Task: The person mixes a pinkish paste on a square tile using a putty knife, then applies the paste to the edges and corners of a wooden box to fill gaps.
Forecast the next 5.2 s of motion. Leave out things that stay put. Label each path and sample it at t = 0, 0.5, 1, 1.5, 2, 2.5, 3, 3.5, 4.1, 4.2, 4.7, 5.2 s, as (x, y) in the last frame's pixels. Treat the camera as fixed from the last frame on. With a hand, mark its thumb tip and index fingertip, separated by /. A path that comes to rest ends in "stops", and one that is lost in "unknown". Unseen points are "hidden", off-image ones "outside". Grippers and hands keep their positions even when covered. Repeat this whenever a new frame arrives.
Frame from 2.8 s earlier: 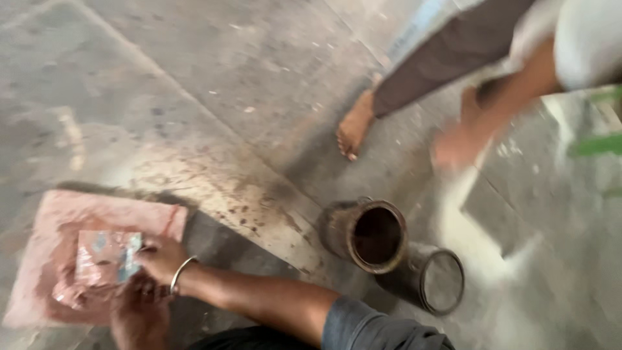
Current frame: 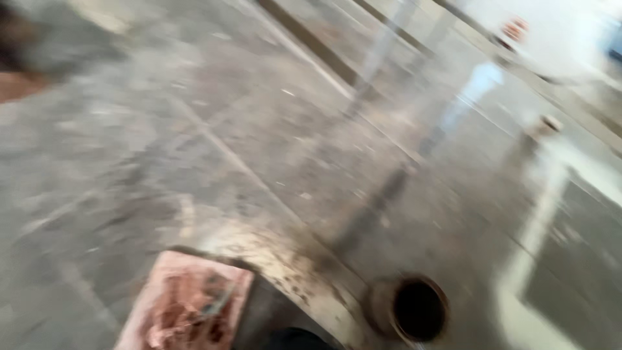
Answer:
flat metal putty knife: (214, 295) (214, 295) (243, 295) (206, 325) (188, 325) (232, 275) (235, 316) (227, 324) (253, 288) (256, 286) (241, 273) (241, 273)
square tile with pink paste: (187, 311) (194, 307) (197, 302) (197, 301) (193, 306) stops
left hand: (201, 324)/(197, 326) (227, 319)/(225, 320) (248, 331)/(244, 332) outside outside outside/(235, 349) outside outside/(142, 347) (181, 330)/(162, 323) (195, 322)/(179, 308) (184, 336)/(202, 324) (178, 317)/(181, 310)
right hand: (605, 193)/(619, 179) (411, 214)/(402, 200) (269, 271)/(266, 271) (231, 298)/(229, 291) (216, 309)/(210, 305) (247, 253)/(252, 253) (267, 306)/(251, 304) (260, 310)/(260, 305) (270, 284)/(275, 281) (269, 282)/(275, 279) (255, 257)/(263, 243) (256, 280)/(250, 273)

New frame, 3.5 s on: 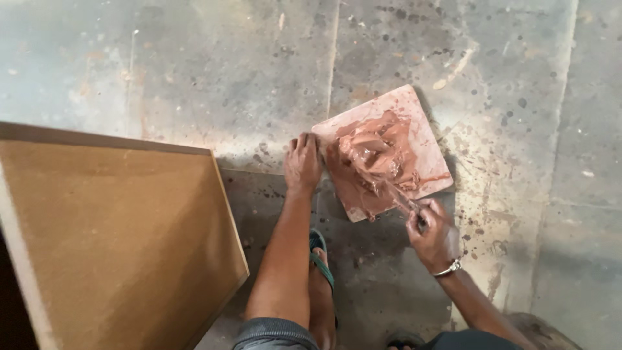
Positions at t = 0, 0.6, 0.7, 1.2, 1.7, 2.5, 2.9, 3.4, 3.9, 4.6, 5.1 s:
flat metal putty knife: (400, 199) (441, 196) (445, 197) (440, 172) stops
open brown metal can: (535, 332) (535, 332) (535, 332) (535, 332) (535, 332) (535, 332) (535, 332) (535, 332) outside outside outside
left hand: (315, 153)/(311, 137) (351, 159)/(344, 138) (365, 164)/(366, 142) (348, 164)/(362, 170) (371, 151)/(375, 147) outside/(612, 129) (569, 104)/(557, 108) (512, 56)/(507, 51) (369, 2)/outside (364, 158)/(353, 150) (399, 153)/(394, 146)
right hand: (413, 213)/(415, 209) (440, 203)/(446, 206) (442, 201)/(449, 205) (447, 167)/(465, 163) (447, 192)/(447, 180) outside outside outside outside outside (477, 211)/(483, 192)

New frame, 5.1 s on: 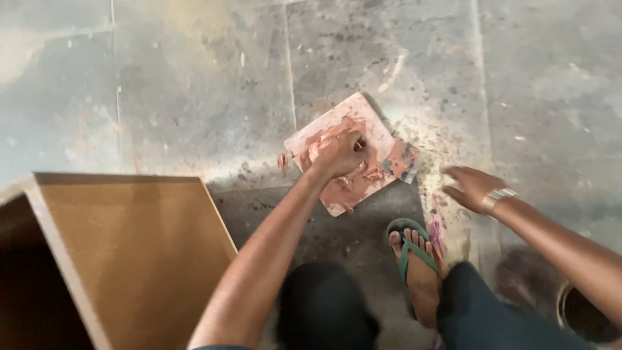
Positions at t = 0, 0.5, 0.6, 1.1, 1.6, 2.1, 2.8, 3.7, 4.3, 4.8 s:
flat metal putty knife: (401, 160) (411, 161) (412, 160) (400, 163) (399, 161) (400, 163) (429, 158) (419, 211) (436, 157) (418, 154)
square tile with pink paste: (346, 154) (346, 154) (346, 154) (346, 154) (343, 152) (344, 154) (363, 154) (382, 149) (372, 161) (376, 161)
left hand: (363, 151)/(359, 146) (312, 178)/(307, 171) unknown
right hand: (443, 189)/(446, 172) (428, 186)/(428, 138) (434, 181)/(424, 138) (393, 158)/(408, 143) (394, 158)/(406, 140) (400, 160)/(409, 156) (440, 149)/(438, 143) (432, 212)/(433, 199) (451, 149)/(446, 136) (413, 145)/(433, 155)

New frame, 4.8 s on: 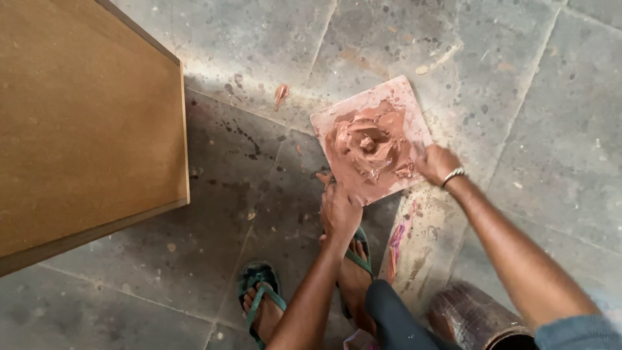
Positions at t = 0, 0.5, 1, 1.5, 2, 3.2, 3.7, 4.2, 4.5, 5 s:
flat metal putty knife: (418, 156) (392, 148) (378, 135) (386, 119) (367, 129) (372, 167) (372, 131) (400, 126) (397, 154) (393, 176)
left hand: (351, 196)/(344, 187) (355, 213)/(343, 187) (356, 213)/(344, 186) (357, 215)/(347, 189) (355, 219)/(346, 191) (348, 212)/(345, 194) (351, 214)/(349, 196) (360, 212)/(354, 189) stops
right hand: (413, 150)/(425, 168) (390, 140)/(392, 131) (388, 149)/(386, 144) (396, 115)/(394, 112) (369, 143)/(364, 133) (384, 199)/(379, 199) (376, 143)/(376, 144) (403, 147)/(402, 135) (395, 143)/(401, 158) (398, 170)/(397, 167)

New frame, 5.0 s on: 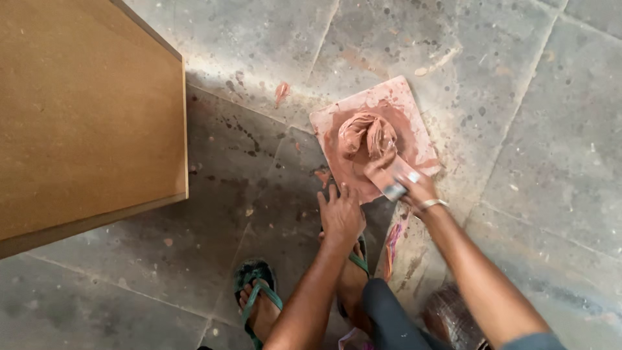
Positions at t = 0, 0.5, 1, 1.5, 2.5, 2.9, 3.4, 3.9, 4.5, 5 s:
flat metal putty knife: (391, 177) (369, 149) (369, 150) (373, 130) (371, 152) (399, 121) (410, 180) (375, 145) (374, 138) (343, 153)
left hand: (357, 209)/(352, 189) (356, 207)/(352, 190) (357, 212)/(353, 186) (354, 212)/(350, 186) (355, 208)/(353, 191) (356, 209)/(352, 187) (354, 211)/(351, 190) (353, 210)/(350, 190) (355, 212)/(351, 186) (326, 200)/(322, 186)
right hand: (396, 171)/(395, 168) (375, 157)/(359, 143) (369, 156)/(367, 150) (387, 132)/(380, 125) (380, 159)/(364, 149) (404, 121)/(403, 121) (402, 172)/(406, 162) (390, 148)/(369, 133) (372, 147)/(367, 143) (344, 160)/(332, 161)

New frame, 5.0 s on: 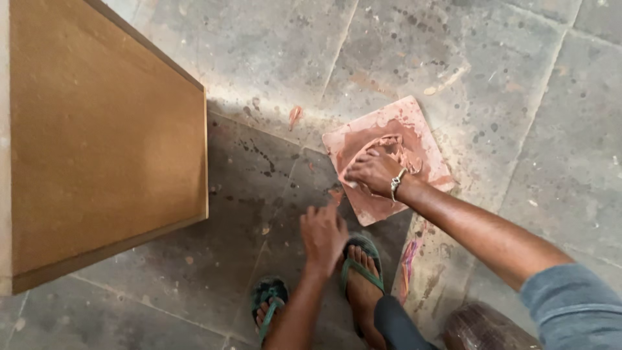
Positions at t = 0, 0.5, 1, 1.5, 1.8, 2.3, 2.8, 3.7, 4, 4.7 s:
flat metal putty knife: (356, 170) (377, 164) (430, 176) (399, 177) (385, 163) (374, 160) (370, 154) (395, 146) (409, 176) (387, 176)
left hand: (339, 218)/(336, 204) (325, 206)/(325, 201) (341, 203)/(340, 197) (337, 210)/(342, 199) (341, 202)/(341, 200) (329, 201)/(320, 193) (321, 203)/(315, 179) (312, 204)/(308, 190) (327, 209)/(316, 174) (301, 202)/(296, 198)
right hand: (357, 178)/(345, 179) (401, 185)/(403, 186) (439, 166)/(435, 173) (397, 167)/(402, 154) (395, 174)/(381, 157) (377, 163)/(372, 154) (363, 164)/(356, 154) (393, 142)/(390, 133) (411, 176)/(418, 176) (395, 181)/(381, 173)

